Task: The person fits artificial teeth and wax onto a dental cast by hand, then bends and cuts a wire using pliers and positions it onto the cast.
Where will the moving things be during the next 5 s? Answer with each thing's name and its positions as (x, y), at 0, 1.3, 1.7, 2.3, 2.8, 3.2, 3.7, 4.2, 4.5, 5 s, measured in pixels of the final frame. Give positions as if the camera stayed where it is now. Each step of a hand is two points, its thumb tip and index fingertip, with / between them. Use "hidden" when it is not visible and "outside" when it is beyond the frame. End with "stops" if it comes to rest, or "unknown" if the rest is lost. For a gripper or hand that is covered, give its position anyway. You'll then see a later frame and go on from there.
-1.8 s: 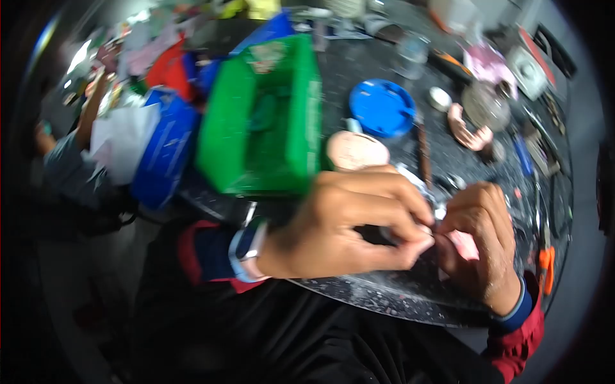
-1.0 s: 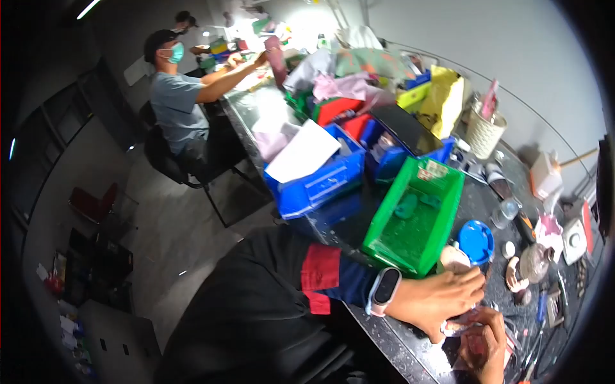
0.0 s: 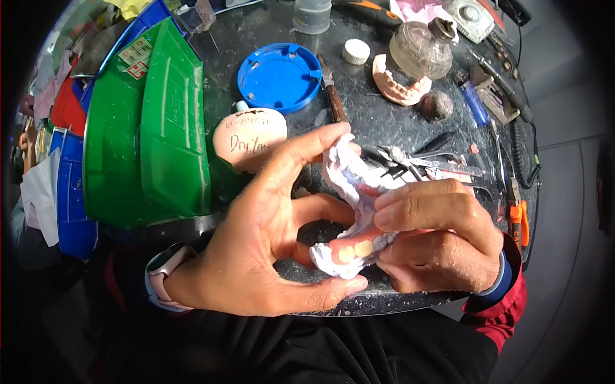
white dental cast with pink wax and artificial teeth: (367, 211) (361, 218) (363, 222) (360, 224) stops
left hand: (346, 299)/(340, 128) (336, 269)/(332, 140) (332, 272)/(342, 147) (334, 289)/(346, 153) (339, 294)/(343, 149) (335, 286)/(339, 143) (341, 289)/(342, 151) stops
right hand: (373, 255)/(394, 251) (370, 273)/(383, 236) (381, 279)/(384, 243) (387, 293)/(385, 252) (379, 282)/(383, 249) (371, 284)/(384, 255) (368, 293)/(380, 254) (365, 289)/(379, 250) (363, 287)/(382, 252) (366, 282)/(390, 255)

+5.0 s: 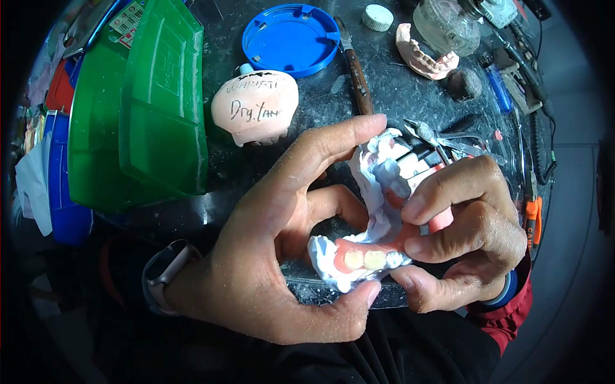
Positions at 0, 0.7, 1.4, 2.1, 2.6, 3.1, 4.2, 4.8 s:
left hand: (358, 299)/(369, 118) (352, 286)/(354, 109) (359, 294)/(365, 112) (341, 273)/(359, 107) (341, 273)/(362, 109) (334, 278)/(344, 116) (350, 289)/(365, 106) (354, 295)/(360, 107)
right hand: (387, 284)/(418, 255) (392, 288)/(408, 257) (384, 291)/(399, 258) (381, 288)/(386, 243) (370, 287)/(391, 242) (371, 290)/(389, 245) (384, 297)/(388, 250) (390, 290)/(392, 251)

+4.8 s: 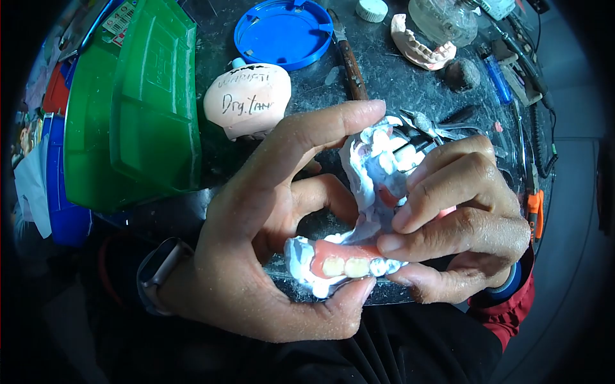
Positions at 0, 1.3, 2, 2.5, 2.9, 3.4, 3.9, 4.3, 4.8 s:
left hand: (349, 293)/(351, 96) (348, 291)/(349, 99) (349, 279)/(337, 99) (354, 292)/(355, 105) (350, 290)/(350, 101) (339, 286)/(354, 97) (347, 297)/(352, 99) (360, 293)/(351, 100) (370, 273)/(352, 86)
right hand: (387, 287)/(388, 247) (385, 286)/(382, 247) (387, 284)/(385, 247) (380, 286)/(380, 245) (379, 295)/(383, 245) (385, 295)/(389, 245) (382, 300)/(392, 245) (389, 291)/(394, 248) (383, 295)/(393, 244)

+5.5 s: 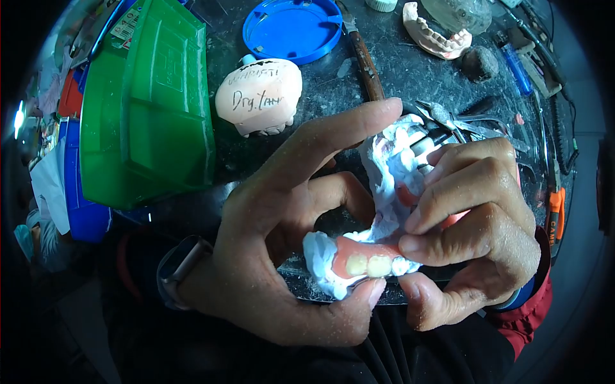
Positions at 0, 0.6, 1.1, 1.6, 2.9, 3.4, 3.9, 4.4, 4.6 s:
white dental cast with pink wax and artificial teeth: (387, 209) (387, 211) (398, 200) (400, 202) (388, 204) stops
left hand: (352, 286)/(348, 93) (352, 284)/(362, 91) (374, 299)/(404, 253) (365, 305)/(403, 259) (366, 292)/(370, 256) (362, 295)/(367, 258) (362, 296)/(366, 260) (365, 297)/(373, 260) (364, 296)/(374, 255)
right hand: (391, 290)/(415, 249) (386, 291)/(413, 250) (399, 292)/(422, 241) (393, 287)/(420, 246) (397, 286)/(413, 254) (399, 281)/(409, 257) (406, 278)/(410, 255) (395, 288)/(409, 250) (392, 283)/(407, 241)

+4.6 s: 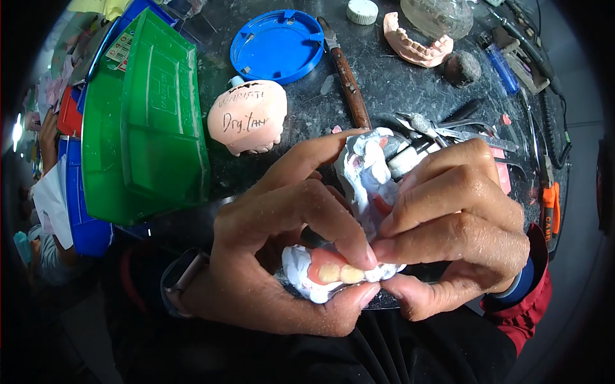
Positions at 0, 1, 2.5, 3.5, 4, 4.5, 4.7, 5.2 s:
white dental cast with pink wax and artificial teeth: (369, 213) (372, 205) (352, 213) (364, 218) (361, 229) (384, 238) (385, 242) (383, 248)
left hand: (351, 299)/(354, 261) (352, 305)/(371, 237) (359, 275)/(373, 156) (362, 258)/(368, 148) (353, 261)/(356, 188) (366, 297)/(355, 260) (357, 313)/(363, 266) (345, 318)/(365, 260)
right hand: (376, 286)/(386, 247) (376, 280)/(394, 237) (405, 251)/(420, 223) (398, 240)/(392, 211) (406, 264)/(390, 225) (405, 301)/(396, 255) (400, 293)/(410, 257) (401, 297)/(405, 272)

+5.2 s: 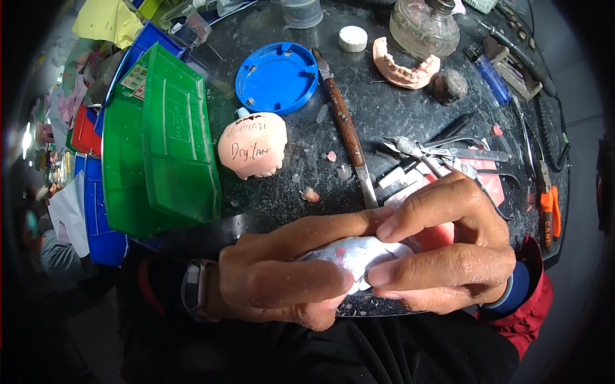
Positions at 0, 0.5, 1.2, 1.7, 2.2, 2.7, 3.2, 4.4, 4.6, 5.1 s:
white dental cast with pink wax and artificial teeth: (359, 258) (359, 259) (357, 264) (357, 265) (354, 267) (353, 267) (354, 263) (356, 241) (355, 242) (348, 247)
left hand: (328, 316)/(346, 268) (331, 296)/(337, 282) (331, 294)/(333, 290) (338, 286)/(347, 282) (333, 285)/(342, 288) (334, 292)/(373, 259) (337, 302)/(346, 277) (345, 274)/(347, 242) (342, 265)/(349, 235) (342, 271)/(338, 236)
right hand: (375, 300)/(376, 278) (376, 290)/(367, 283) (370, 295)/(382, 279) (370, 300)/(391, 283) (377, 303)/(386, 276) (382, 297)/(377, 281) (393, 293)/(396, 269) (370, 274)/(398, 249) (378, 266)/(400, 251) (377, 259)/(388, 239)

